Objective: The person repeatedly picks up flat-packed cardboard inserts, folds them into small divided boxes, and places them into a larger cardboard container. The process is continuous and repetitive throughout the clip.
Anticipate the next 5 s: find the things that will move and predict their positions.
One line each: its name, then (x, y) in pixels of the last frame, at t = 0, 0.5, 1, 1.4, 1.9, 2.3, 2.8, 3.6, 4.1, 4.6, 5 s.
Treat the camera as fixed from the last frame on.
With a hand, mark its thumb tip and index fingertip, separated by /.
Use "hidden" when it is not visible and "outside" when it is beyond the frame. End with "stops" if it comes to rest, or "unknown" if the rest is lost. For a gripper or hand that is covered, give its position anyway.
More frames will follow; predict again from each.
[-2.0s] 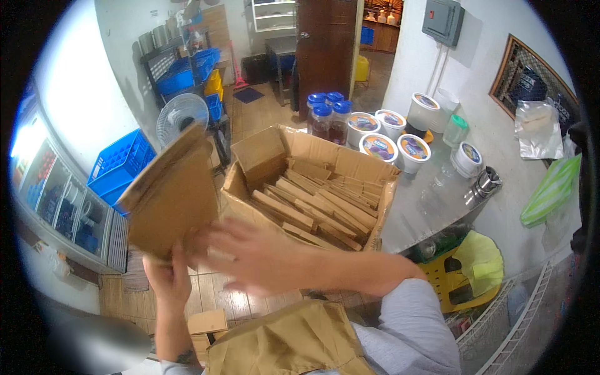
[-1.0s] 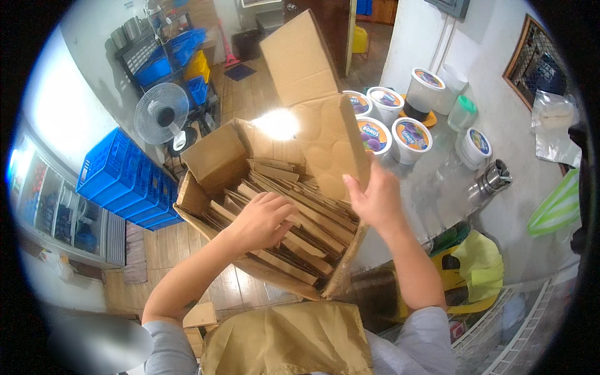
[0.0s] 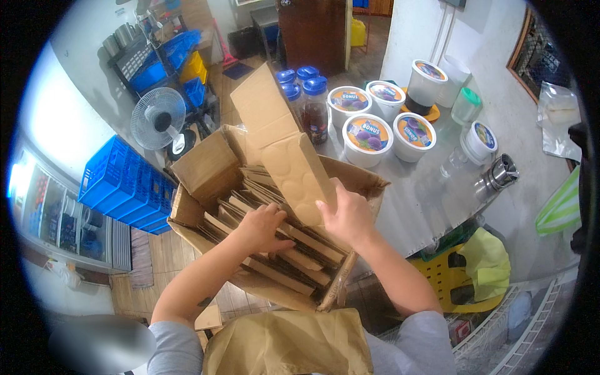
flattened brown cardboard box: (283, 152) (278, 150) (277, 148) (275, 150) (264, 209) (285, 223) (302, 236) hidden hidden hidden hidden
left hand: (293, 245)/(282, 213) (282, 261)/(275, 229) (283, 263)/(279, 226) (281, 266)/(278, 227) (275, 263)/(274, 236) (283, 265)/(276, 244) (280, 244)/(270, 224) (184, 357)/(178, 354) outside outside outside
right hand: (320, 201)/(328, 181) (319, 203)/(324, 185) (318, 203)/(324, 186) (319, 205)/(324, 187) (317, 240)/(310, 218) (328, 244)/(320, 227) (324, 236)/(327, 232) (186, 285)/(181, 276) (182, 321)/(174, 314) (182, 325)/(173, 319) (167, 326)/(159, 323)

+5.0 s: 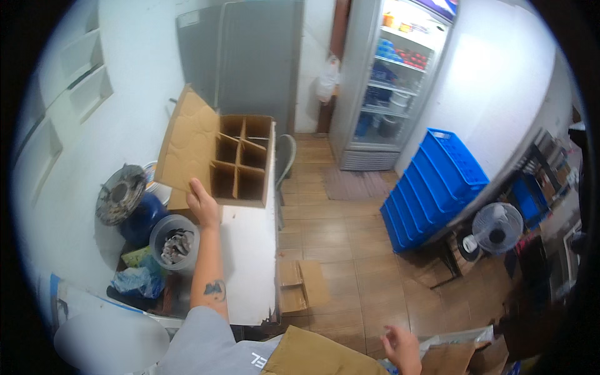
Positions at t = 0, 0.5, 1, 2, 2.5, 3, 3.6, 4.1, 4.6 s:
small lidded cardboard box: (220, 155) (380, 274) (398, 329) (369, 312) (364, 317) stops
cardboard divider insert: (240, 156) (381, 312) (392, 359) outside outside outside (496, 371) outside outside
left hand: (195, 180)/(206, 187) (359, 267)/(367, 265) (404, 311)/(401, 316) (374, 303)/(373, 293) (370, 315)/(372, 310) (369, 316)/(370, 314) (363, 315)/(365, 312) stops
right hand: (384, 337)/(388, 328) (416, 313)/(404, 301) (395, 359)/(399, 352) outside outside outside (497, 368)/(502, 371) outside/(497, 370) outside/(496, 367)

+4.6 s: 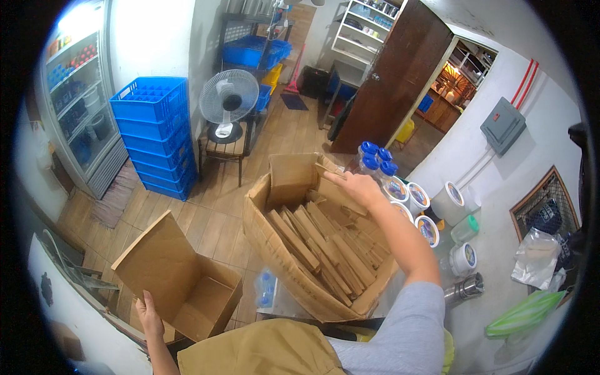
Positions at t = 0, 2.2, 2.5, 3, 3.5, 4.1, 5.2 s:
small lidded cardboard box: (183, 281) (167, 266) (151, 261) (145, 283) (136, 310) (162, 276) (157, 271)
left hand: (143, 291)/(150, 286) (172, 307)/(157, 295) (120, 289)/(119, 288) (125, 302)/(116, 303) (110, 327)/(94, 250) (139, 294)/(131, 279) (143, 293)/(141, 281)
right hand: (350, 187)/(331, 176) (194, 280)/(187, 275) (194, 231)/(193, 225) (174, 256)/(182, 250) (170, 333)/(165, 321) (179, 239)/(187, 234) (198, 248)/(195, 244)

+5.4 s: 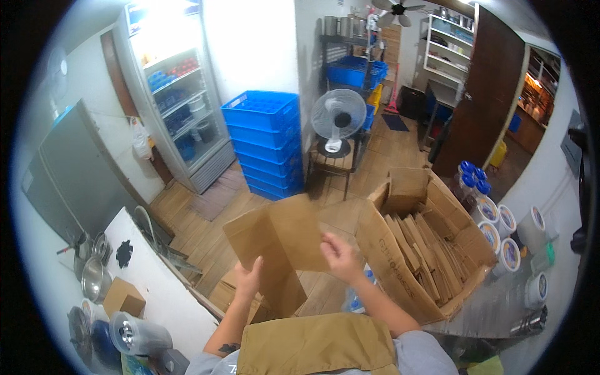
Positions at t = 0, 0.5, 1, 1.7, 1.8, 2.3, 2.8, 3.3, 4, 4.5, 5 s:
small lidded cardboard box: (277, 246) (348, 208) (441, 214) (461, 210) (454, 213) (467, 209) (446, 218) (446, 221) (428, 236) (421, 237) (423, 242)
left hand: (260, 259)/(258, 254) (316, 256)/(318, 200) (433, 207)/(427, 186) (415, 267)/(422, 247) (416, 271)/(419, 250) (404, 283)/(418, 263) (411, 290)/(409, 267) (402, 293)/(416, 258) (409, 288)/(412, 264) (391, 245)/(389, 223) (400, 226)/(396, 217)
right hand: (320, 247)/(319, 235) (354, 263)/(364, 221) (480, 226)/(485, 207) (466, 251)/(469, 244) (464, 255)/(466, 246) (467, 254)/(469, 245) (452, 264)/(457, 252) (448, 262)/(451, 251) (439, 280)/(438, 267) (431, 283)/(433, 276) (430, 261)/(436, 247)

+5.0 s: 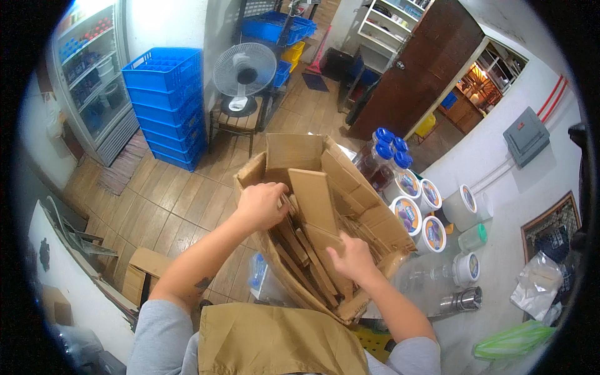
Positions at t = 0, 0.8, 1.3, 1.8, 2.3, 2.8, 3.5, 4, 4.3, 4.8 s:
large taped cardboard carton: (145, 277) (145, 277) (145, 277) (145, 277) (147, 283) (164, 260) (185, 241) (171, 228) (184, 239) (190, 248)
left hand: (287, 206)/(283, 193) (283, 197)/(285, 187) (134, 239)/(129, 231) (104, 290)/(101, 287) (128, 301)/(124, 298) (129, 302)/(125, 298) (182, 273)/(178, 269) (185, 265)/(182, 260) (205, 286)/(207, 285) (175, 282)/(165, 283)
right hand: (328, 249)/(336, 231) (299, 234)/(305, 222) (328, 237)/(325, 228) (191, 269)/(188, 257) (181, 290)/(188, 291) (201, 235)/(203, 239) (201, 242)/(206, 245) (171, 200)/(173, 200) (222, 254)/(224, 250) (205, 249)/(211, 241)

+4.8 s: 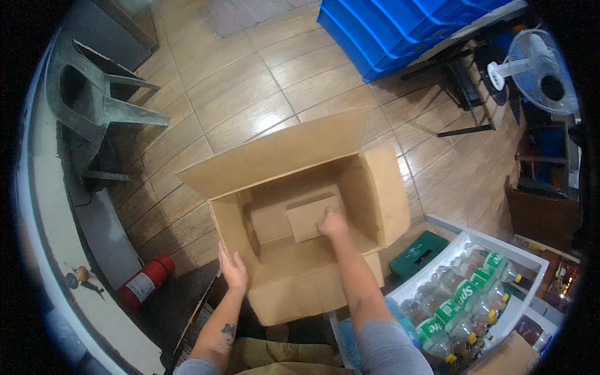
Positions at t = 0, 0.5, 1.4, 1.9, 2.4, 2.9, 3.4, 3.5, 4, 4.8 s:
large taped cardboard carton: (300, 220) (292, 216) (292, 251) stops
small lidded cardboard box: (312, 218) (290, 221) (341, 369) hidden hidden hidden hidden hidden hidden hidden
left hand: (237, 254)/(219, 242) (240, 255)/(224, 242) (298, 288)/(267, 239) unknown
right hand: (316, 222)/(329, 211) (305, 213)/(311, 208) (321, 338)/(396, 322) unknown

